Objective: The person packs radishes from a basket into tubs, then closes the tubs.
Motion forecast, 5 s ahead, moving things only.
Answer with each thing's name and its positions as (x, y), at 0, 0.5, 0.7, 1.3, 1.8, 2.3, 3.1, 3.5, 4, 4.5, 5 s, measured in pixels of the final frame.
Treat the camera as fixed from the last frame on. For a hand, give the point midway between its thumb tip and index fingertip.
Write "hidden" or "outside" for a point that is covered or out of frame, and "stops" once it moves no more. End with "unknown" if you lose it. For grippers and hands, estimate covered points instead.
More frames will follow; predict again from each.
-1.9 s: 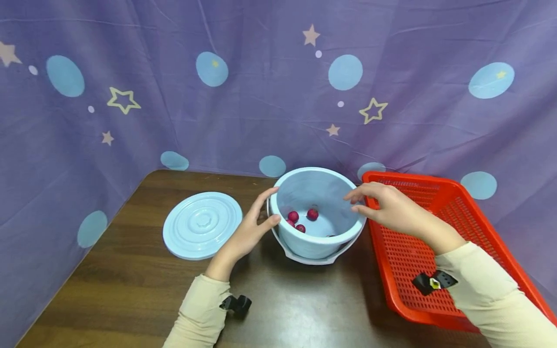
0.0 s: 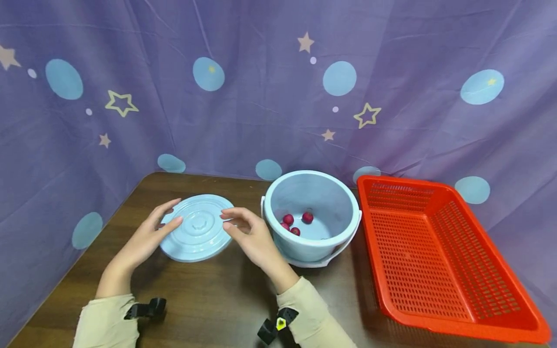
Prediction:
round light blue lid: (198, 226) (199, 227) (199, 227) (198, 227) (195, 233) (194, 235) (194, 236) (196, 235) (192, 224) (182, 214) (194, 210)
left hand: (174, 208) (168, 219) (162, 222) (159, 230) (155, 240) (155, 241) (153, 246) (154, 245) (151, 234) (132, 223) (140, 219)
right hand: (217, 219) (219, 225) (222, 227) (222, 229) (221, 235) (220, 239) (221, 239) (221, 240) (222, 231) (216, 220) (233, 220)

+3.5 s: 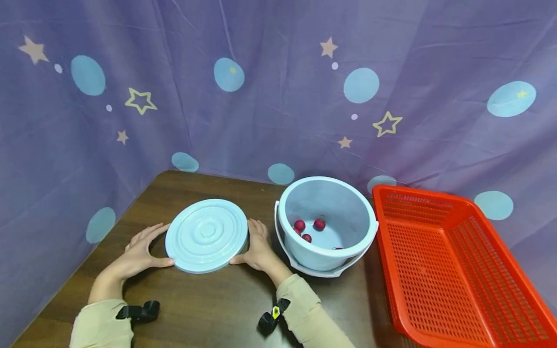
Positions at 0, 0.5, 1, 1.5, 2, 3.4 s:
round light blue lid: (207, 235) (204, 224) (196, 215) (209, 212) (237, 215) (325, 208)
left hand: (166, 243) (164, 232) (147, 221) (155, 218) (179, 215) (269, 208)
right hand: (232, 241) (233, 233) (229, 223) (247, 225) (279, 230) (358, 225)

